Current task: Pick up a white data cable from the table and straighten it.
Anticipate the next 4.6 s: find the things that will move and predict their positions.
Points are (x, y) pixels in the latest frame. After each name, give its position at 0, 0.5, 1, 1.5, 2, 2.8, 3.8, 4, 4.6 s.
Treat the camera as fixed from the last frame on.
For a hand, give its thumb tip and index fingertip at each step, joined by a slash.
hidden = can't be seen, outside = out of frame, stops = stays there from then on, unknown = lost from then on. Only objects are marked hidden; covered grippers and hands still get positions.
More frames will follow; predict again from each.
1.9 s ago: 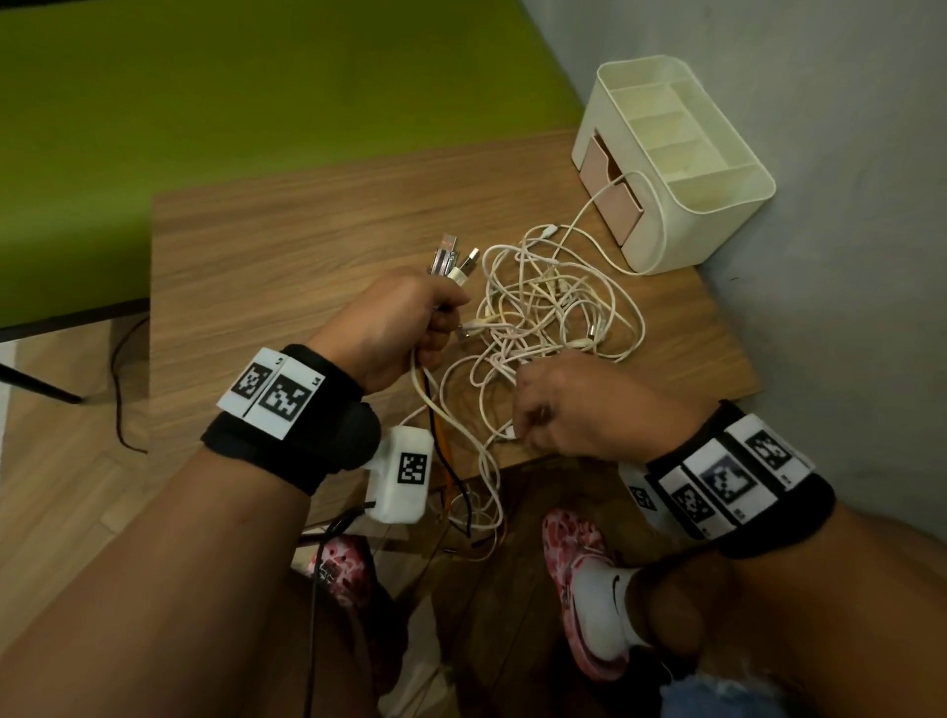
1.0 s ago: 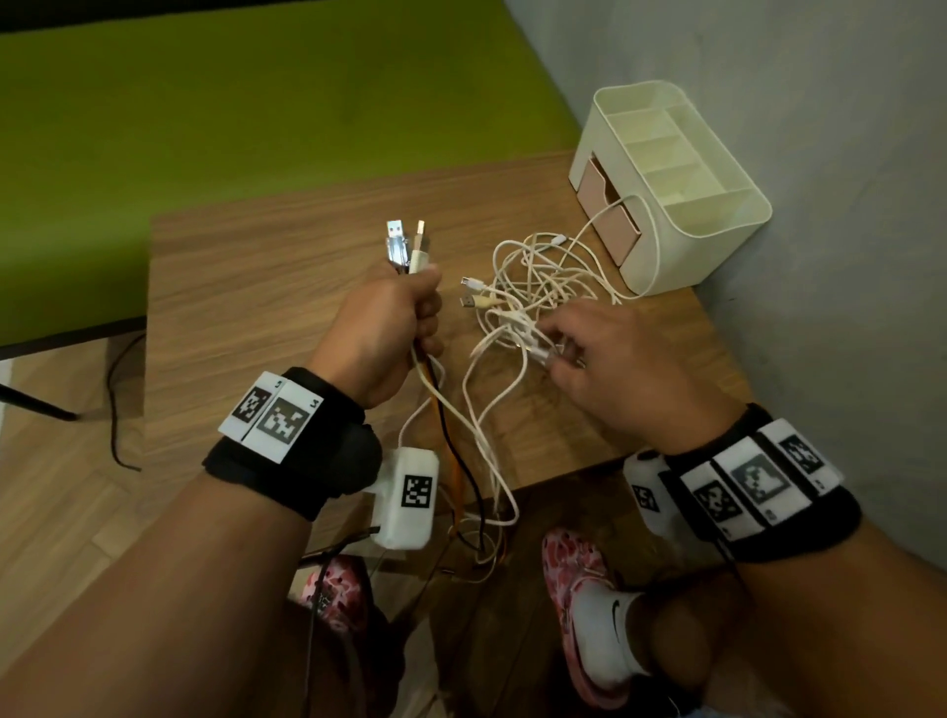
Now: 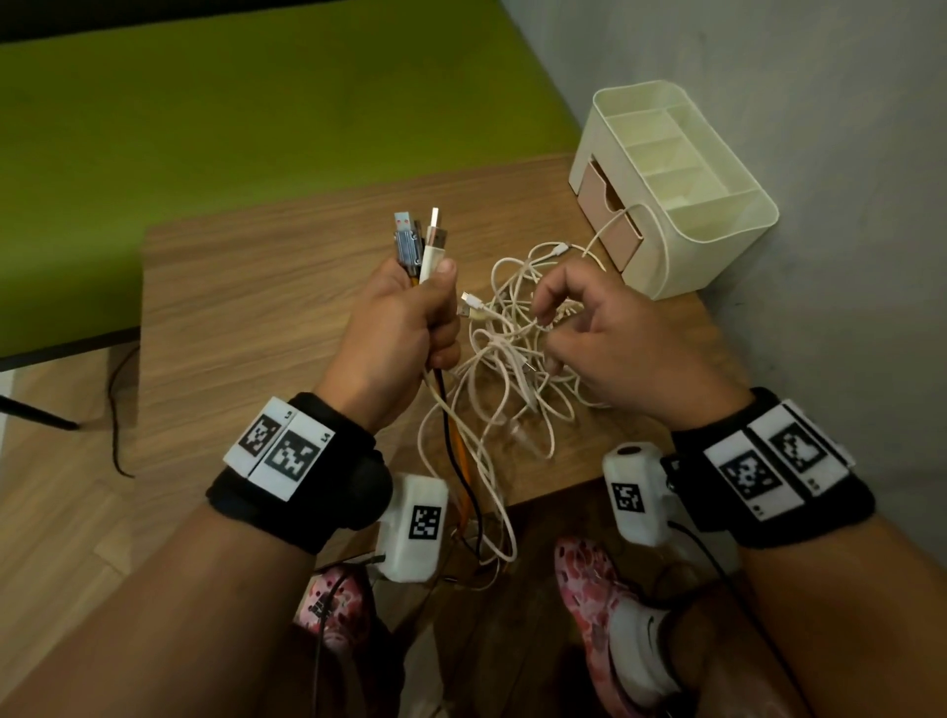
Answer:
bunch of white, black and orange USB cables: (420, 256) (414, 256) (406, 253) (458, 269) (477, 275) (357, 217) (251, 210) (295, 221) (345, 229)
tangle of white cables: (521, 338) (543, 323) (543, 323) (543, 323) (543, 323) (548, 296) (553, 300) (510, 316) (543, 292)
white data cable: (525, 432) (499, 457) (499, 436) (517, 287) (506, 277) (464, 350) (421, 349) (425, 352) (456, 370)
left hand: (449, 269)/(433, 282) (446, 265)/(427, 282) (437, 262)/(417, 279) (497, 274)/(502, 289) (512, 282)/(513, 293) (395, 202)/(416, 250) (282, 186)/(305, 231) (324, 197)/(339, 253) (378, 214)/(368, 270)
right hand: (549, 336)/(533, 318) (521, 470)/(500, 454) (518, 455)/(493, 421) (520, 308)/(525, 301) (512, 289)/(525, 292) (498, 349)/(506, 351) (486, 423)/(494, 314) (475, 383)/(499, 281) (484, 356)/(479, 349)

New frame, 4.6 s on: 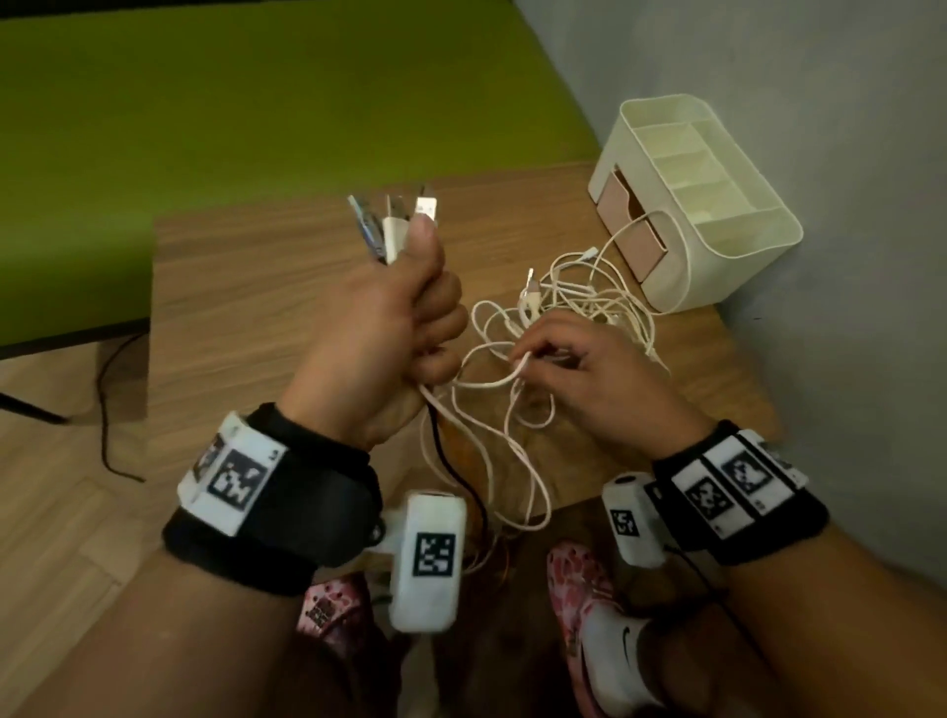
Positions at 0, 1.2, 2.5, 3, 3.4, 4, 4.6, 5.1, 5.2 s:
bunch of white, black and orange USB cables: (394, 234) (450, 256) (499, 295) (399, 236) (529, 315) (414, 238) (447, 295) (546, 334) (532, 326)
tangle of white cables: (577, 303) (564, 312) (600, 283) (565, 328) (555, 350) (564, 324) (551, 347) (552, 371) (547, 367)
white data cable: (496, 380) (531, 284) (553, 320) (511, 285) (432, 301) (503, 261) (502, 315) (472, 294) (386, 356)
left hand: (427, 219)/(415, 276) (493, 281)/(488, 312) (535, 297)/(512, 345) (447, 232)/(447, 280) (526, 324)/(531, 354) (454, 241)/(460, 283) (446, 310)/(459, 325) (540, 339)/(577, 298) (515, 339)/(538, 337)
right hand: (514, 365)/(509, 358) (549, 329)/(552, 282) (544, 317)/(544, 331) (573, 298)/(548, 302) (553, 317)/(538, 318) (554, 347)/(563, 283) (546, 331)/(537, 337) (554, 335)/(548, 342) (557, 328)/(552, 337)

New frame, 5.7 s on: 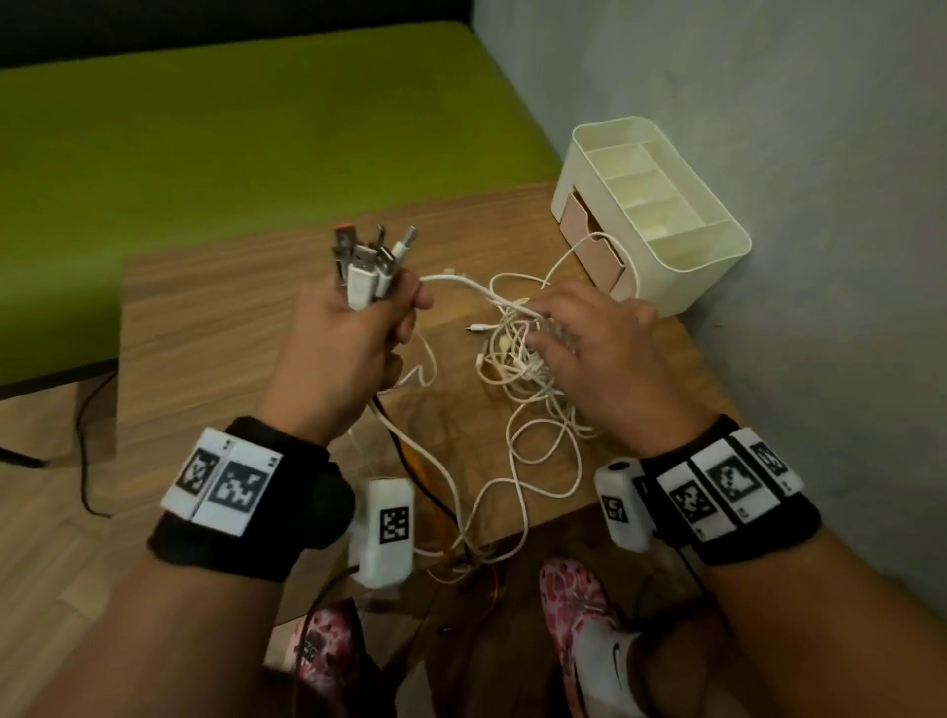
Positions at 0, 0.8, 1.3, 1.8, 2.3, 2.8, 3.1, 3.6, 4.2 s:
bunch of white, black and orange USB cables: (367, 272) (451, 303) (372, 274) (399, 283) (443, 299) (409, 315) (480, 334) (397, 288) (453, 324)
tangle of white cables: (521, 363) (518, 398) (524, 356) (507, 380) (514, 389) (539, 379) (526, 393) (531, 382) (569, 448)
white data cable: (473, 286) (502, 331) (471, 292) (458, 323) (504, 307) (497, 287) (345, 363) (467, 356) hidden
left hand: (405, 277)/(420, 306) (482, 315)/(477, 351) (411, 277)/(415, 321) (424, 270)/(453, 264) (474, 304)/(487, 331) (422, 322)/(439, 343) (470, 340)/(499, 352) (418, 300)/(431, 327) (485, 322)/(518, 342)
right hand: (525, 334)/(519, 316) (493, 346)/(494, 342) (533, 360)/(520, 291) (513, 337)/(504, 328) (502, 332)/(510, 320) (548, 287)/(536, 275) (517, 319)/(512, 325) (515, 341)/(520, 300) (566, 462)/(581, 476)

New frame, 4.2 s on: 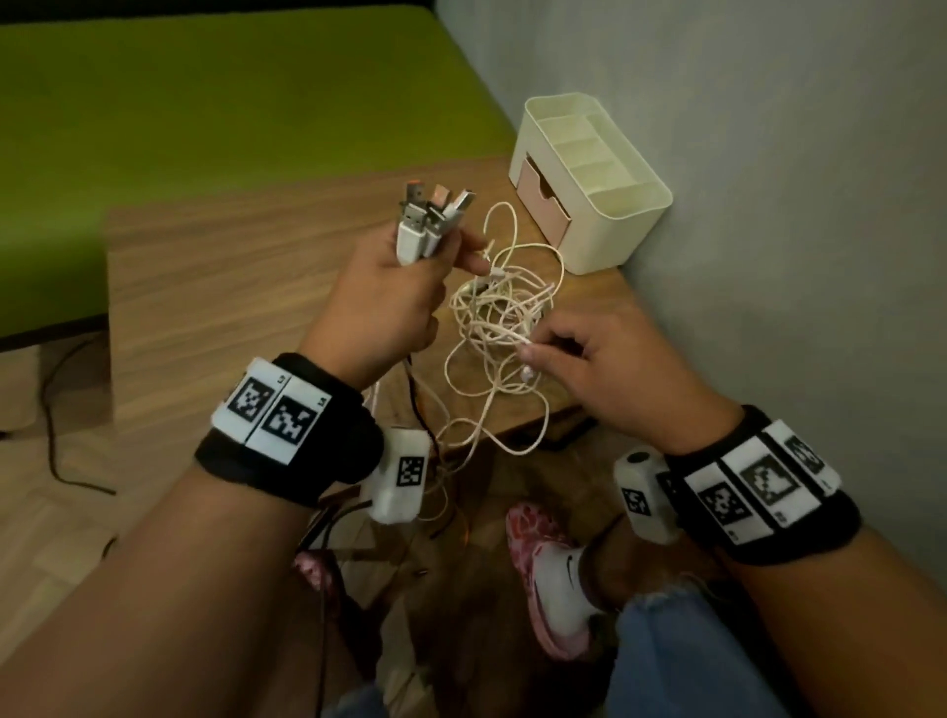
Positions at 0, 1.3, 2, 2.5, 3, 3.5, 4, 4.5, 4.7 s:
bunch of white, black and orange USB cables: (423, 229) (492, 314) (454, 320) (443, 307) (428, 272) (430, 275) (426, 274) (412, 250) (415, 247)
tangle of white cables: (503, 318) (503, 318) (503, 318) (503, 318) (503, 318) (501, 312) (493, 303) (480, 303) (480, 303)
white data cable: hidden hidden hidden (496, 258) (496, 258) (496, 276) (503, 234) (462, 230) (453, 236)
left hand: (448, 226)/(475, 246) (526, 325)/(519, 345) (494, 330)/(481, 343) (479, 303)/(464, 344) (475, 268)/(452, 309) (484, 307)/(472, 315) (480, 294)/(464, 311) (463, 234)/(466, 278) (454, 225)/(467, 276)
right hand: (515, 347)/(528, 361) (524, 293)/(512, 245) (469, 304)/(454, 276) (520, 226)/(514, 215) (512, 255)/(502, 248) (498, 295)/(496, 270) (503, 243)/(500, 226) (469, 249)/(471, 231) (460, 253)/(458, 236)

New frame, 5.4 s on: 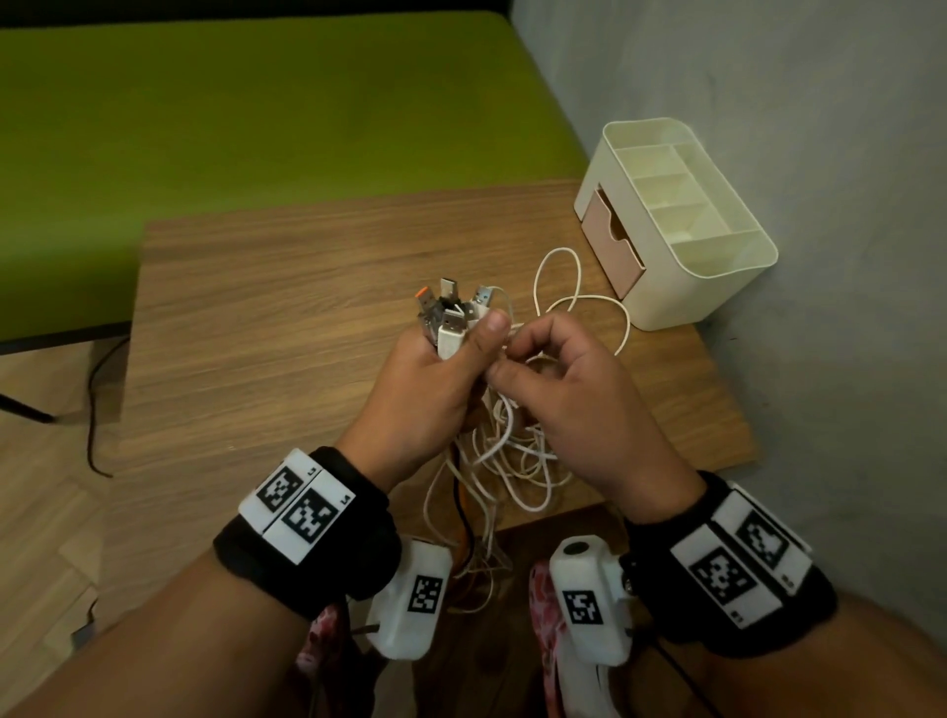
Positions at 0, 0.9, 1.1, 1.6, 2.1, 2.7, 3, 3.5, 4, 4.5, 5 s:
bunch of white, black and orange USB cables: (451, 323) (422, 301) (477, 337) (395, 299) (472, 337) (371, 292) (467, 337) (440, 307) (484, 360) (493, 372) (386, 286)
tangle of white cables: (518, 437) (542, 388) (544, 404) (546, 388) (546, 388) (546, 388) (535, 402) (550, 337) (577, 420) (577, 420) (563, 400)
white data cable: (503, 407) (514, 356) (529, 335) (498, 298) (523, 346) (474, 265) (492, 271) (490, 361) (545, 379) (547, 400) (503, 354)
left hand: (505, 310)/(496, 373) (493, 328)/(462, 339) (526, 371)/(513, 371) (435, 317)/(433, 318) (518, 357)/(507, 364) (413, 306)/(416, 311) (506, 352)/(512, 304) (502, 319)/(492, 344) (545, 413)/(517, 404) (544, 431)/(518, 417) (458, 294)/(443, 321)
right hand: (487, 365)/(507, 362) (524, 337)/(541, 357) (514, 341)/(535, 361) (559, 312)/(552, 336) (511, 352)/(508, 361) (532, 314)/(514, 329) (499, 369)/(504, 394) (479, 399)/(475, 407) (530, 317)/(506, 335) (521, 372)/(511, 345) (546, 400)/(538, 376)

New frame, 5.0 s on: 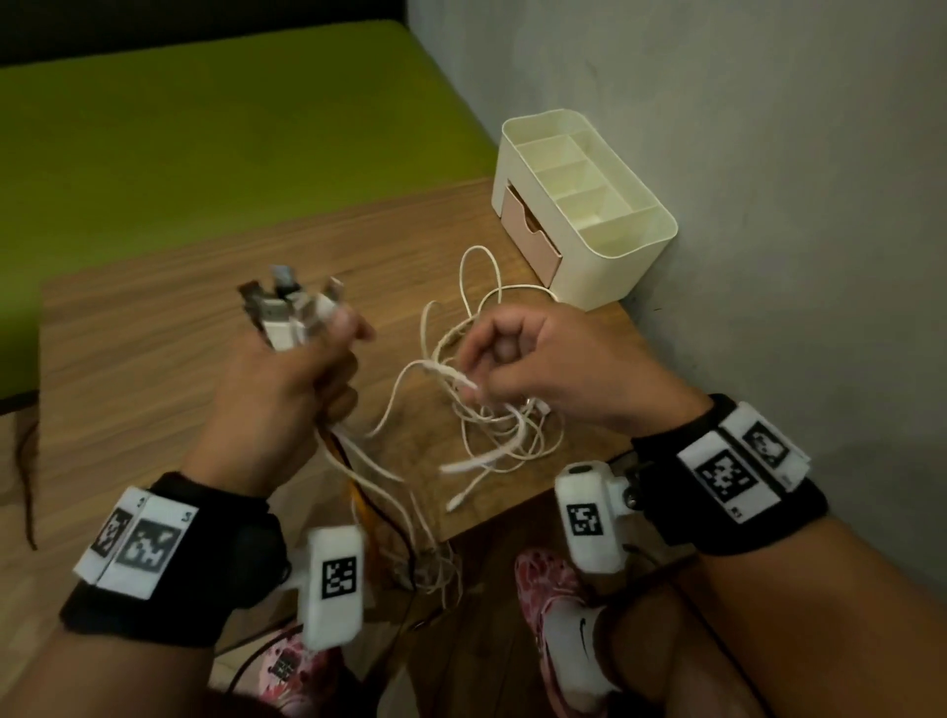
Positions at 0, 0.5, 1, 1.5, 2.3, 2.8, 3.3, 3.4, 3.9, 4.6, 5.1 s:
bunch of white, black and orange USB cables: (290, 315) (282, 312) (308, 318) (315, 323) (315, 342) (460, 446) (460, 432) (456, 433) (387, 393) (411, 375) (381, 363)
tangle of white cables: (496, 397) (494, 391) (479, 348) stops
white data cable: (417, 364) (411, 405) (415, 430) (421, 411) (475, 500) hidden hidden hidden hidden hidden hidden
left hand: (364, 313)/(359, 340) (327, 294)/(354, 331) (352, 304)/(370, 340) (366, 307)/(370, 346) (380, 322)/(366, 373) (518, 456)/(508, 482) (511, 440)/(514, 449) (512, 439)/(517, 446) (442, 378)/(465, 416) (446, 393)/(448, 432) (420, 372)/(416, 410)
right hand: (475, 400)/(463, 378) (465, 349)/(485, 361) (423, 432)/(391, 368) (452, 380)/(444, 381) (499, 444)/(531, 472) (489, 464)/(468, 363) (481, 427)/(452, 388) (477, 429)/(451, 378) (420, 494)/(428, 516) (496, 379)/(484, 316) (488, 491)/(470, 482)

